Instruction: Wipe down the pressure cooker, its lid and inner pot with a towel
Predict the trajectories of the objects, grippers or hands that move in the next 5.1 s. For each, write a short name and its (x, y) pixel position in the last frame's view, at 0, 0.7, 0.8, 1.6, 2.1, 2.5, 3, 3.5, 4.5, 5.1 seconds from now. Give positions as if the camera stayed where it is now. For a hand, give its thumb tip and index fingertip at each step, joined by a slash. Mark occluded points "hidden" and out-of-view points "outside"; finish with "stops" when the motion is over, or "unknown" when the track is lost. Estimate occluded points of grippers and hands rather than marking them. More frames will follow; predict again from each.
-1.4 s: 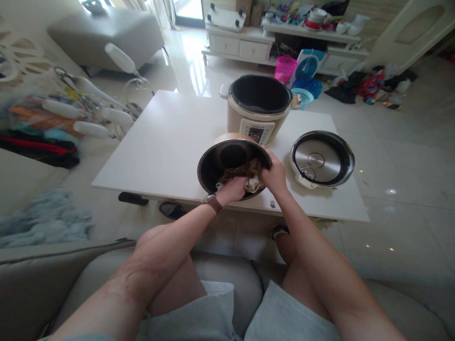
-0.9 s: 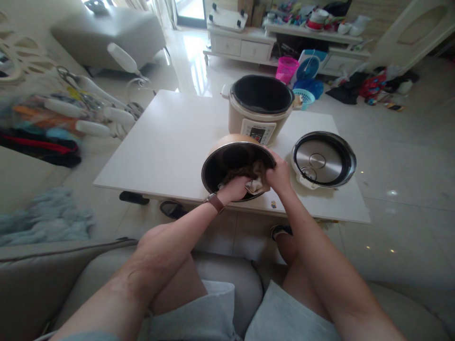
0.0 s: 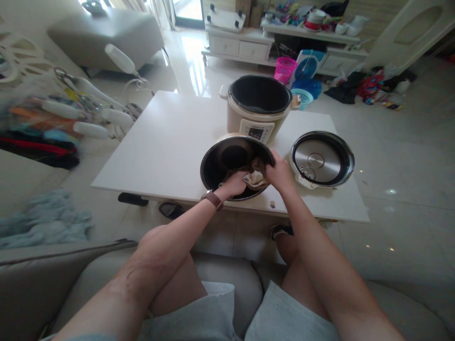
copper inner pot with black lining: (237, 167) (248, 170) (248, 170) (238, 168) (247, 169) (245, 166) (238, 165) (241, 166) (242, 169) (239, 165)
beige patterned towel: (250, 176) (251, 186) (250, 186) (254, 174) (248, 184) (249, 183) (251, 172) (241, 183) stops
left hand: (248, 181)/(259, 176) (247, 193)/(258, 191) (249, 193)/(259, 191) (250, 183)/(261, 174) (241, 189)/(250, 191) (242, 187)/(253, 185) (248, 174)/(255, 166) (236, 186)/(241, 186) stops
right hand: (266, 164)/(260, 148) (275, 161)/(270, 148) (275, 161)/(274, 146) (266, 166)/(260, 150) (275, 163)/(266, 148) (273, 166)/(267, 150) (268, 168)/(260, 153) (271, 166)/(263, 150) (272, 163)/(263, 150) (266, 170)/(262, 156)

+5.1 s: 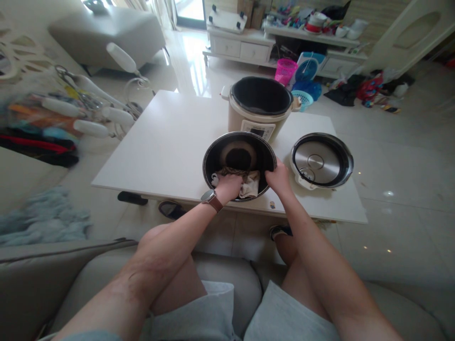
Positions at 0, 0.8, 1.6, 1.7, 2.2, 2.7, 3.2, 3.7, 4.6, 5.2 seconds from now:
beige patterned towel: (241, 181) (244, 181) (246, 177) (249, 175) (239, 177) (236, 157) (242, 175) (250, 173) (251, 176) (242, 181)
left hand: (238, 185)/(240, 187) (240, 188)/(247, 187) (243, 185)/(251, 181) (246, 182)/(256, 176) (235, 180)/(240, 179) (226, 166)/(239, 149) (235, 183)/(245, 180) (252, 184)/(259, 181) (247, 187)/(253, 186) (236, 186)/(240, 186)

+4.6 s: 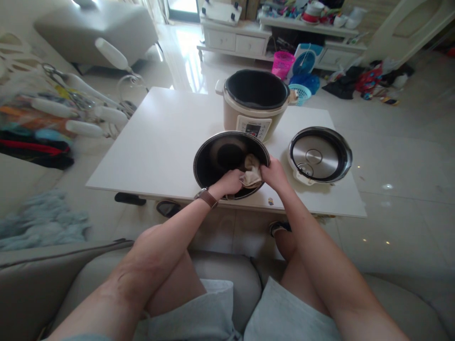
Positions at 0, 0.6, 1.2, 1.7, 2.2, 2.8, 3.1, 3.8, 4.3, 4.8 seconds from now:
beige patterned towel: (249, 172) (240, 178) (240, 177) (241, 177) (241, 178) (241, 179) (243, 176) (244, 181) (245, 180) (252, 172)
left hand: (245, 184)/(251, 183) (233, 183)/(238, 183) (235, 181)/(240, 181) (236, 181)/(243, 179) unknown
right hand: (263, 166)/(254, 158) (258, 168)/(254, 156) (262, 165)/(257, 149) (265, 164)/(259, 147) (264, 165)/(257, 155) (266, 164)/(259, 156) (258, 169)/(253, 157) (266, 165)/(260, 161) stops

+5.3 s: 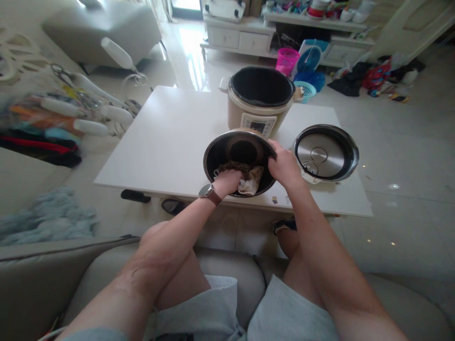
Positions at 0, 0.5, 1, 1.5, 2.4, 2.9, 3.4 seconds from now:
beige patterned towel: (244, 177) (246, 176) (231, 176) (235, 155) (242, 174) (253, 171) (248, 181)
left hand: (236, 181)/(243, 182) (241, 182)/(248, 183) (225, 168)/(230, 163) (231, 167)/(243, 154) (235, 177)/(243, 176) (246, 180)/(253, 179) (235, 184)/(242, 187)
right hand: (268, 158)/(264, 142) (267, 166)/(262, 150) (262, 168)/(257, 149) (260, 167)/(256, 151) (260, 168)/(256, 159) (260, 166)/(257, 164) (262, 168)/(260, 165)

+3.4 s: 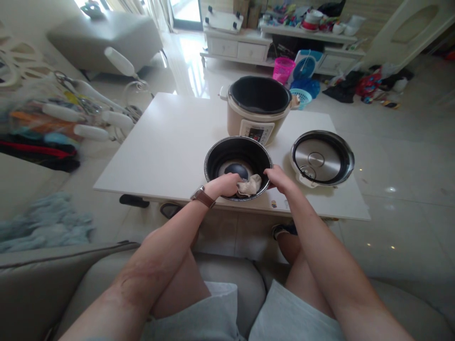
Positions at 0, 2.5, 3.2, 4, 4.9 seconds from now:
copper inner pot with black lining: (238, 167) (244, 165) (254, 173) stops
beige patterned towel: (247, 185) (156, 129) (249, 146) (232, 138) (226, 140)
left hand: (235, 188)/(242, 191) (177, 116)/(199, 129) (243, 171)/(244, 156) (234, 150)/(234, 144) (231, 149)/(230, 145)
right hand: (262, 173)/(259, 170) (236, 183)/(240, 189) (277, 150)/(281, 165) (277, 146)/(287, 167) (282, 147)/(290, 165)

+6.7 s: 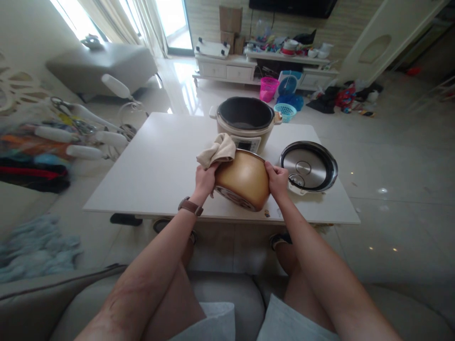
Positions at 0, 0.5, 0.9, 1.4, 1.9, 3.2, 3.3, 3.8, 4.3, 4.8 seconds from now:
beige patterned towel: (216, 152) (215, 157) (215, 157) (223, 154) (232, 156) (230, 155) (233, 158) (226, 153) (218, 154) (235, 156)
left hand: (220, 161)/(219, 157) (218, 165)/(218, 163) (219, 165)/(219, 162) (224, 166)/(223, 161) (229, 169)/(229, 160) (232, 170)/(232, 157) (234, 173)/(236, 159) (227, 164)/(226, 159) (222, 163)/(220, 160) (230, 170)/(233, 158)
right hand: (266, 161)/(274, 178) (257, 163)/(262, 167) (256, 164)/(263, 169) (264, 160)/(274, 175) (266, 159)/(271, 175) (269, 156)/(267, 165) (269, 155)/(270, 168) (268, 157)/(278, 174) (268, 158)/(275, 175) (266, 160)/(272, 176)

